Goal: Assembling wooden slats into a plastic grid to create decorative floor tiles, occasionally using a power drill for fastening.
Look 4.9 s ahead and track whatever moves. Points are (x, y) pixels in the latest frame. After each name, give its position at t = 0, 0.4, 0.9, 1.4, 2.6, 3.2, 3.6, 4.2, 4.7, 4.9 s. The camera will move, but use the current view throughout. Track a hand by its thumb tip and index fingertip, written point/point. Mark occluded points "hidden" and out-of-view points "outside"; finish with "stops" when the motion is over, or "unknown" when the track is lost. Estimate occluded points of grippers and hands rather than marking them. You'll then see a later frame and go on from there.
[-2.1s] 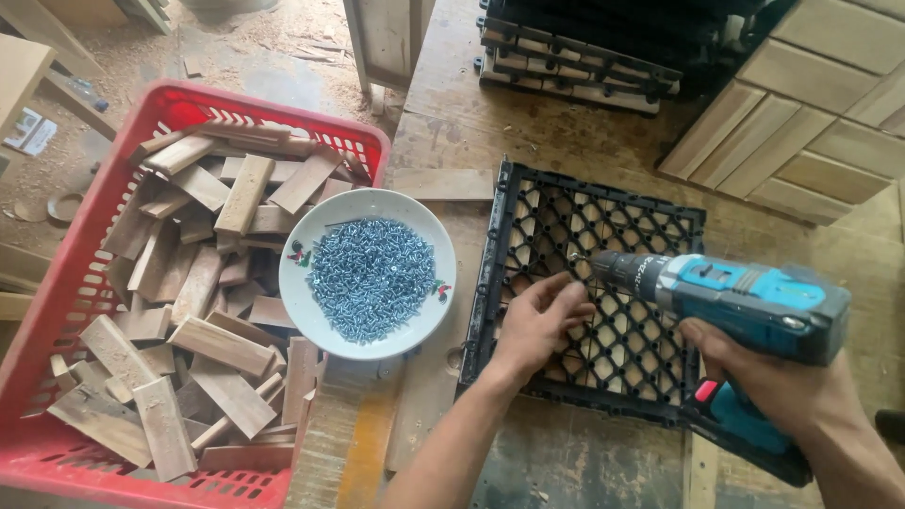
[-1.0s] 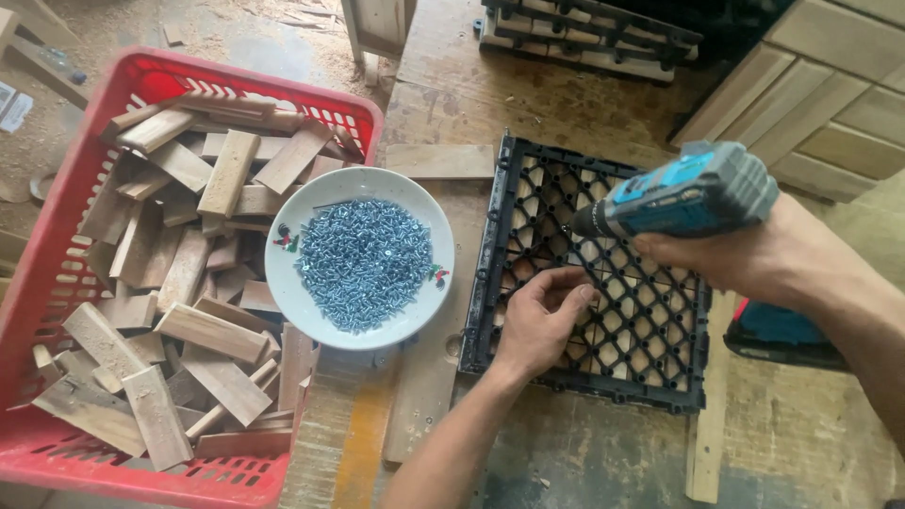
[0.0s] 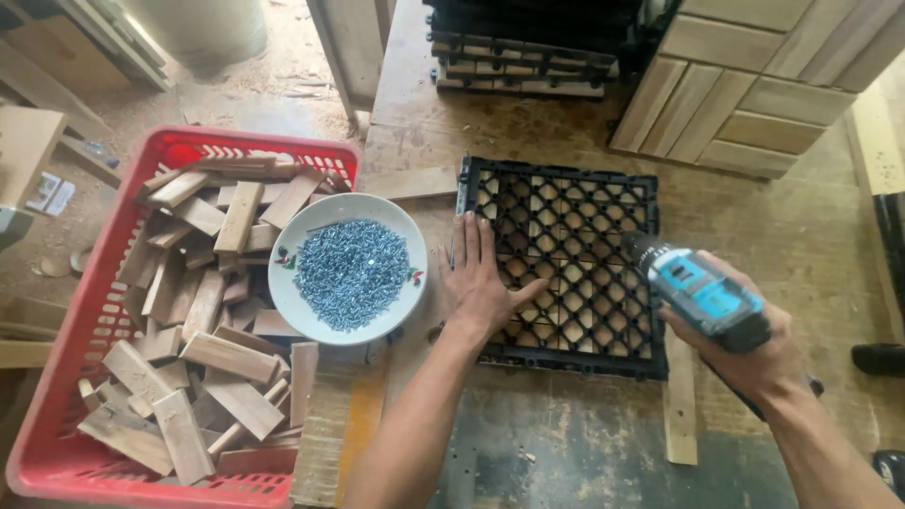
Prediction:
teal cordless drill: (700, 294) (733, 340) (777, 346) stops
wooden floor tile with black plastic grid backing: (560, 266) (560, 266) (560, 266) (560, 262) (604, 95) (585, 99) (619, 51) (578, 236) (618, 272) (636, 258)
left hand: (548, 283)/(477, 217) (559, 285)/(492, 221) (505, 377)/(508, 286) (480, 373)/(508, 281) (520, 105)/(483, 60) (489, 146)/(476, 111) (507, 111)/(501, 75) (478, 298)/(473, 261) (489, 356)/(488, 297) (485, 342)/(491, 283)
right hand: (680, 319)/(700, 283) (725, 338)/(714, 300) (684, 375)/(672, 305) (661, 381)/(611, 304) (663, 161)/(672, 134) (635, 178)/(648, 154) (691, 155)/(707, 121) (691, 323)/(681, 286) (724, 393)/(731, 354) (767, 395)/(763, 350)

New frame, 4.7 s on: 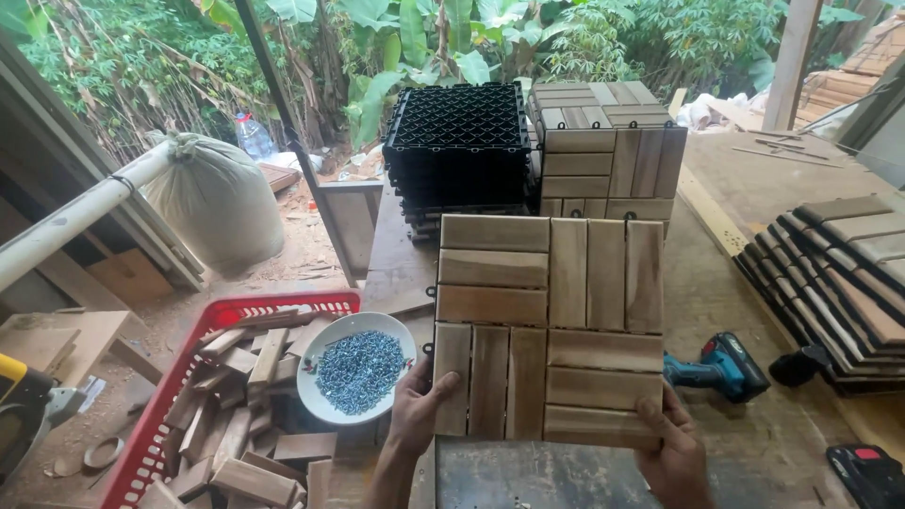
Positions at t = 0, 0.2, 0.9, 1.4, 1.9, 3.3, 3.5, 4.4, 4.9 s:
wooden floor tile with black plastic grid backing: (549, 328) (552, 311) (563, 304) (682, 322) outside outside outside hidden hidden
left hand: (458, 378)/(456, 349) (451, 362)/(454, 335) (476, 338)/(496, 343) (577, 334)/(589, 314) (795, 291)/(782, 257) (758, 372)/(754, 357) (654, 405)/(662, 388) outside (311, 449)/(314, 437)
right hand: (648, 400)/(648, 374) (664, 383)/(656, 357) (682, 423)/(678, 356) (812, 459)/(781, 410) outside outside (760, 458)/(755, 438) (361, 504)/(346, 501) (312, 495)/(306, 482)

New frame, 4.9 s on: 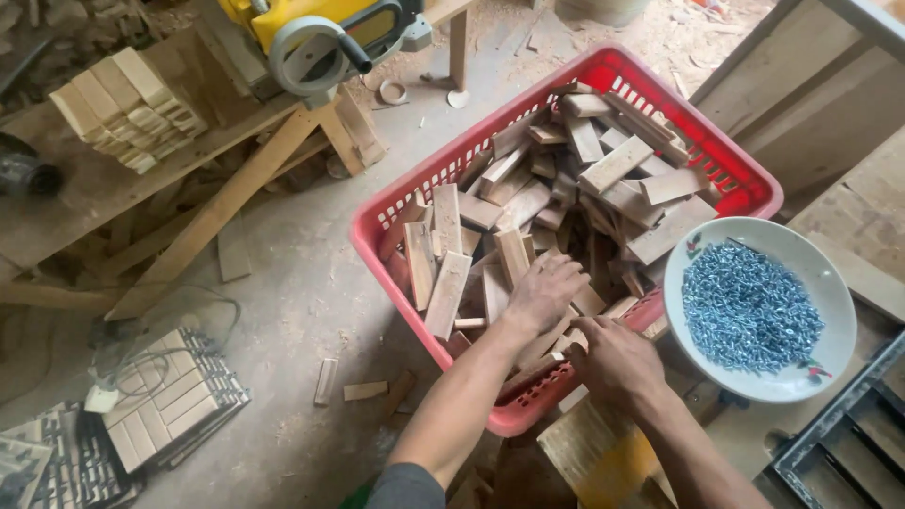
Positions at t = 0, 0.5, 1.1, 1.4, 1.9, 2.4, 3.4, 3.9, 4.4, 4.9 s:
light wooden slat: hidden (562, 232) (628, 409) (887, 481) outside (903, 438) outside stops
orange-brown wooden slat: hidden hidden hidden hidden hidden hidden hidden (579, 265) (537, 361) (650, 424)
left hand: (575, 288)/(586, 280) (568, 253)/(565, 254) (613, 358)/(627, 333) (773, 404)/(789, 386) outside/(870, 427) outside/(887, 425) (574, 293)/(564, 253) (584, 267)/(572, 242) (477, 370)/(515, 281) (605, 398)/(635, 362)
right hand: (575, 350)/(571, 327) (577, 331)/(580, 304) (647, 477)/(638, 435) outside outside (898, 485)/outside (611, 389)/(610, 346) (617, 382)/(621, 338) (584, 374)/(592, 358) (676, 466)/(693, 444)

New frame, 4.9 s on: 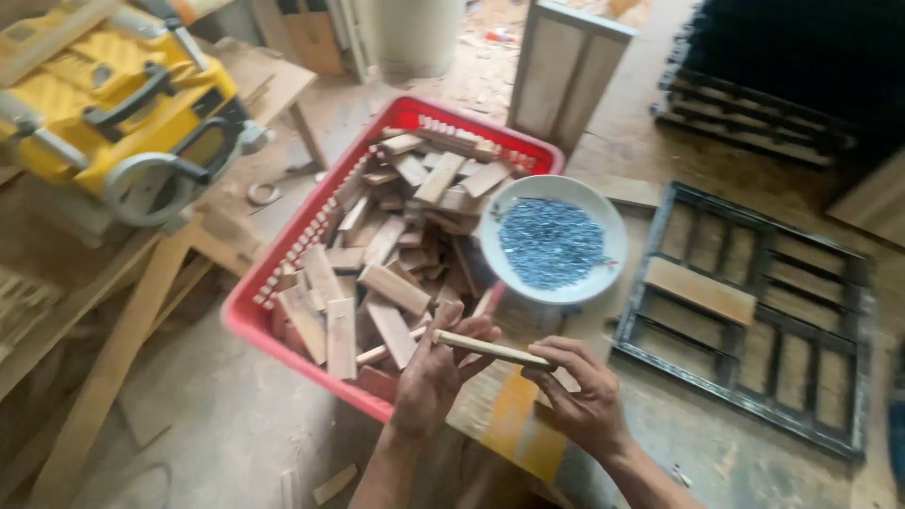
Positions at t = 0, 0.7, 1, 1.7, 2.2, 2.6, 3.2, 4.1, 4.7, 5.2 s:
orange-brown wooden slat: (492, 349) (686, 319) (691, 317) stops
pale pinkish wooden slat: (392, 332) (392, 332) (392, 332) (392, 332) (392, 332) (370, 324) (493, 364) (687, 413) (672, 437) (676, 442)
left hand: (442, 342)/(462, 308) (654, 326)/(647, 297) (666, 327)/(654, 303) (691, 366)/(656, 302) (481, 340)/(487, 324) (416, 332)/(373, 304) (460, 361)/(521, 372) (688, 451)/(672, 430) (679, 389)/(681, 387) (675, 396)/(686, 387)
right hand: (528, 373)/(531, 351) (710, 347)/(727, 330) (711, 343)/(733, 336) (698, 342)/(727, 326) (684, 364)/(706, 335) (493, 361)/(481, 331) (537, 345)/(538, 301) (727, 419)/(716, 384) (693, 431)/(670, 406) (699, 437)/(675, 407)

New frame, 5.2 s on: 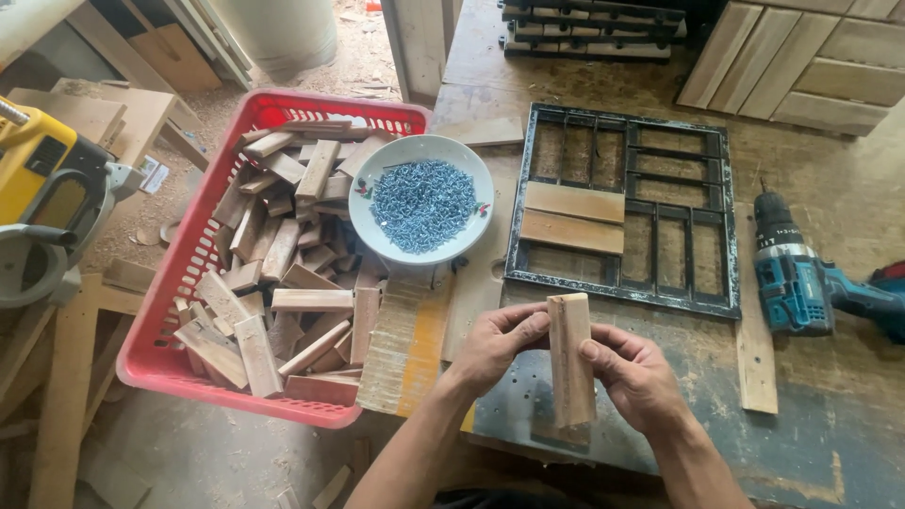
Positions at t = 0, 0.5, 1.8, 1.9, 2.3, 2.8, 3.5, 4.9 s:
pale pinkish wooden slat: (571, 359) (577, 372) (544, 258) (543, 256) (579, 264) (579, 263) (582, 265) (561, 265)
left hand: (547, 320)/(564, 307) (543, 355)/(562, 311) (596, 291)/(614, 253) (596, 289)/(619, 240) (549, 279)/(536, 246) (559, 291)/(527, 235) (556, 278)/(533, 235) (545, 286)/(530, 244)
right hand: (590, 349)/(571, 327) (587, 360)/(567, 336) (614, 298)/(630, 251) (612, 295)/(620, 258) (620, 290)/(628, 265) (618, 290)/(629, 265) stops

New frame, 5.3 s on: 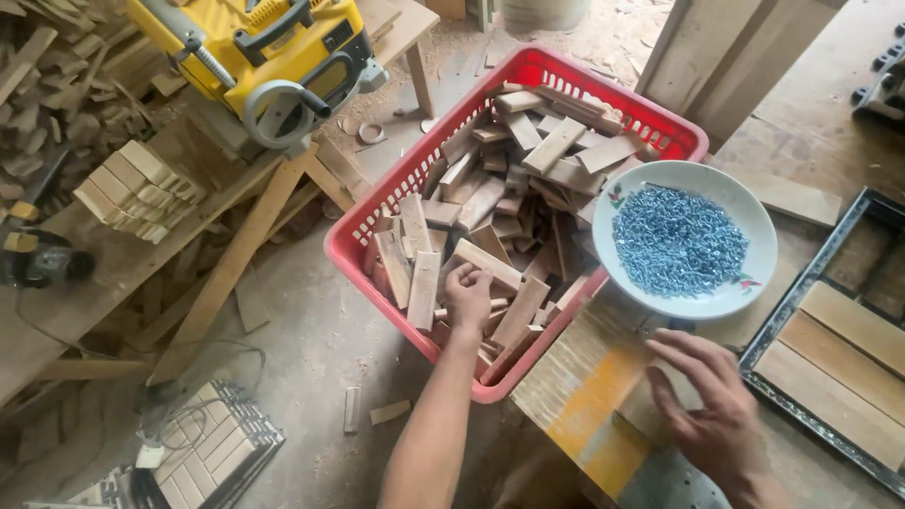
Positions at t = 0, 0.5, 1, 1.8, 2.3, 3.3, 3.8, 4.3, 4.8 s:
tan wooden slat: (488, 264) (485, 261) (571, 345) (680, 424) (754, 452) outside outside outside outside
left hand: (486, 271)/(471, 266) (480, 263)/(477, 261) (627, 388)/(520, 280) (714, 436)/(678, 370) (787, 440)/(778, 423) outside (902, 489)/outside (894, 488)/(902, 381) (871, 496)/(874, 452)
right hand: (650, 379)/(651, 345) (598, 354)/(593, 322) (598, 407)/(581, 374) (713, 491)/(686, 449) outside/(761, 471) outside outside outside outside

